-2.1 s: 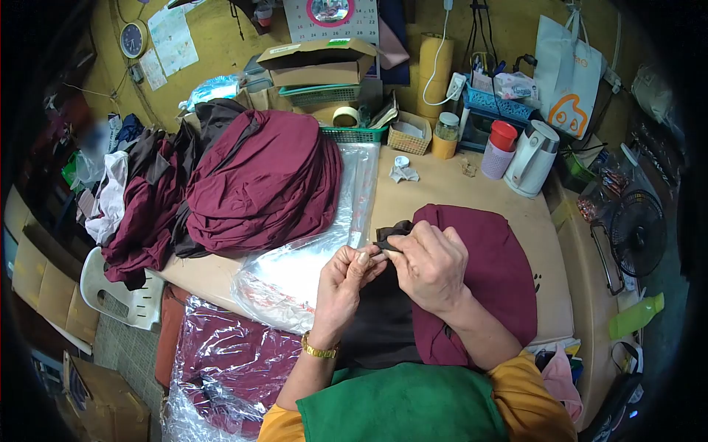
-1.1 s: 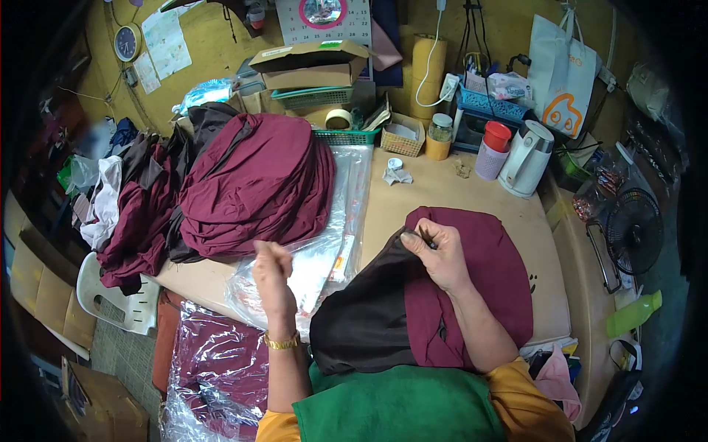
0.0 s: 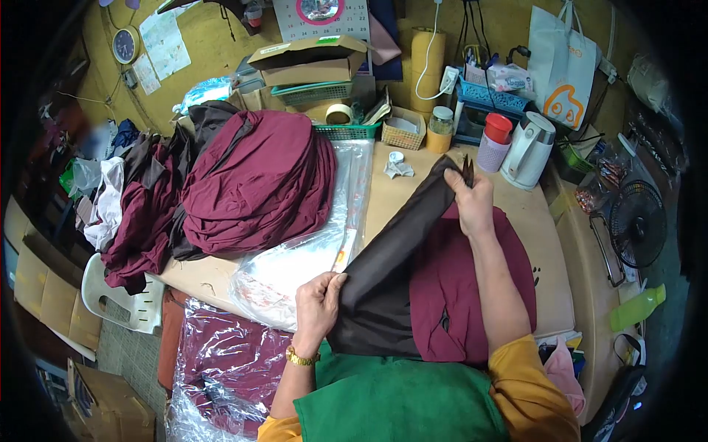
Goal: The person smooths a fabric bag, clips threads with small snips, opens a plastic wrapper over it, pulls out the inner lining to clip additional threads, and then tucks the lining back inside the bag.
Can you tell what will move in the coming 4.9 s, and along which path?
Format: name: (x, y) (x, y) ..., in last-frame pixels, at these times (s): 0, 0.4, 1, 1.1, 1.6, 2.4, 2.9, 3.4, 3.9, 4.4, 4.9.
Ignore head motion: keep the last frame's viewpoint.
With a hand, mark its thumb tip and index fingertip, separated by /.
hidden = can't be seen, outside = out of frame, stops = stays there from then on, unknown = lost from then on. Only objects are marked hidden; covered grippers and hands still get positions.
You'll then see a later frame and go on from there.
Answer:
maroon fabric bag with dark lining: (431, 276) (424, 276) (438, 266) (440, 260) (442, 248) (433, 253) (434, 252) (440, 251) (427, 258) (360, 201) (359, 276)
small black thread snips: (468, 171) (398, 266) (428, 259) (432, 250) (433, 230) (387, 274) (363, 303) (415, 275) (448, 254) (450, 231) (451, 207)
left hand: (344, 276)/(341, 280) (328, 272)/(326, 286) (345, 272)/(322, 254) (358, 283)/(338, 267) (302, 307)/(307, 316) (341, 303)/(344, 311) (353, 309)/(353, 315) (273, 298)/(260, 286) (334, 303)/(336, 287) (455, 288)/(449, 274) (378, 313)/(376, 304)
right hand: (446, 168)/(444, 170) (408, 269)/(393, 242) (435, 260)/(423, 244) (438, 252)/(426, 236) (442, 234)/(430, 220) (370, 276)/(373, 266) (375, 312)/(374, 299) (419, 299)/(419, 274) (431, 259)/(436, 239) (484, 195)/(463, 191) (431, 231)/(438, 215)

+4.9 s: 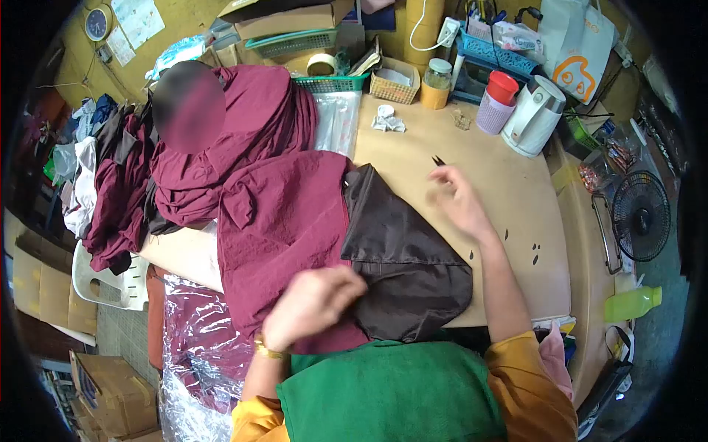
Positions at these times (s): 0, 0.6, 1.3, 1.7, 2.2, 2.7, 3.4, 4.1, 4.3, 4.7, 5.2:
maroon fabric bag with dark lining: (337, 252) (347, 250) (342, 246) (325, 246) (329, 248) (348, 234) (318, 264) (327, 254) (372, 227) (334, 215) (425, 131)
left hand: (359, 296)/(357, 285) (355, 301)/(330, 249) (357, 257)/(364, 259) (380, 266)/(376, 274) (343, 258)/(332, 253) (331, 233)/(328, 222) (307, 290)/(311, 269) (382, 270)/(389, 245) (443, 344)/(452, 340) (279, 221)/(294, 191) (335, 242)/(282, 193)
right hand: (424, 198)/(432, 179) (463, 195)/(470, 188) (462, 202)/(458, 205) (401, 270)/(398, 248) (419, 246)/(427, 239) (269, 289)/(257, 267) (350, 269)/(335, 263) (350, 277)/(344, 245) (350, 234)/(349, 198) (344, 211)/(337, 190) (352, 186)/(341, 123)

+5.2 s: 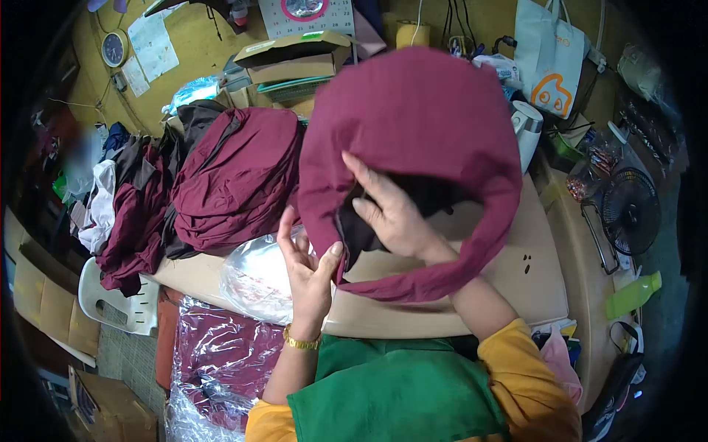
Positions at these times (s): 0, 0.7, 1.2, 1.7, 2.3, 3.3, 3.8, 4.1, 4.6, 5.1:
maroon fabric bag with dark lining: (409, 160) (427, 244) (404, 225) (385, 230) (372, 251) (371, 232) (401, 229) (405, 228) (404, 230) (390, 241)
left hand: (343, 252)/(299, 215) (367, 277)/(372, 251) (397, 295)/(410, 275) (358, 289)/(340, 285) (354, 289)/(343, 273) (311, 297)/(304, 282) (363, 294)/(354, 294) (358, 294)/(350, 293) (347, 300)/(339, 301) (296, 265)/(269, 241)
right hand: (356, 205)/(347, 158) (383, 273)/(389, 262) (374, 234)/(371, 222) (429, 224)/(430, 212) (381, 294)/(374, 279) (429, 244)/(425, 237) (367, 304)/(375, 282) (375, 288)/(371, 279) (415, 256)/(416, 260) (482, 223)/(483, 231)

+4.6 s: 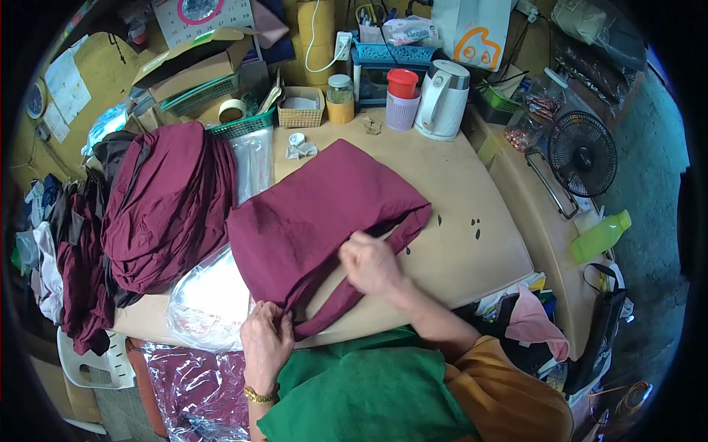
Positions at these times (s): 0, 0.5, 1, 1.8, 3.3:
maroon fabric bag with dark lining: (326, 227) (315, 242) (309, 239) (311, 231) (297, 236)
left hand: (284, 316)/(276, 319) (223, 292)/(190, 274) (185, 222)/(191, 228) (325, 313)/(314, 310) (335, 232)/(328, 249)
right hand: (345, 252)/(348, 256) (416, 198)/(419, 206) (360, 134)/(359, 145) (386, 188)/(394, 206) (359, 261)/(357, 281)

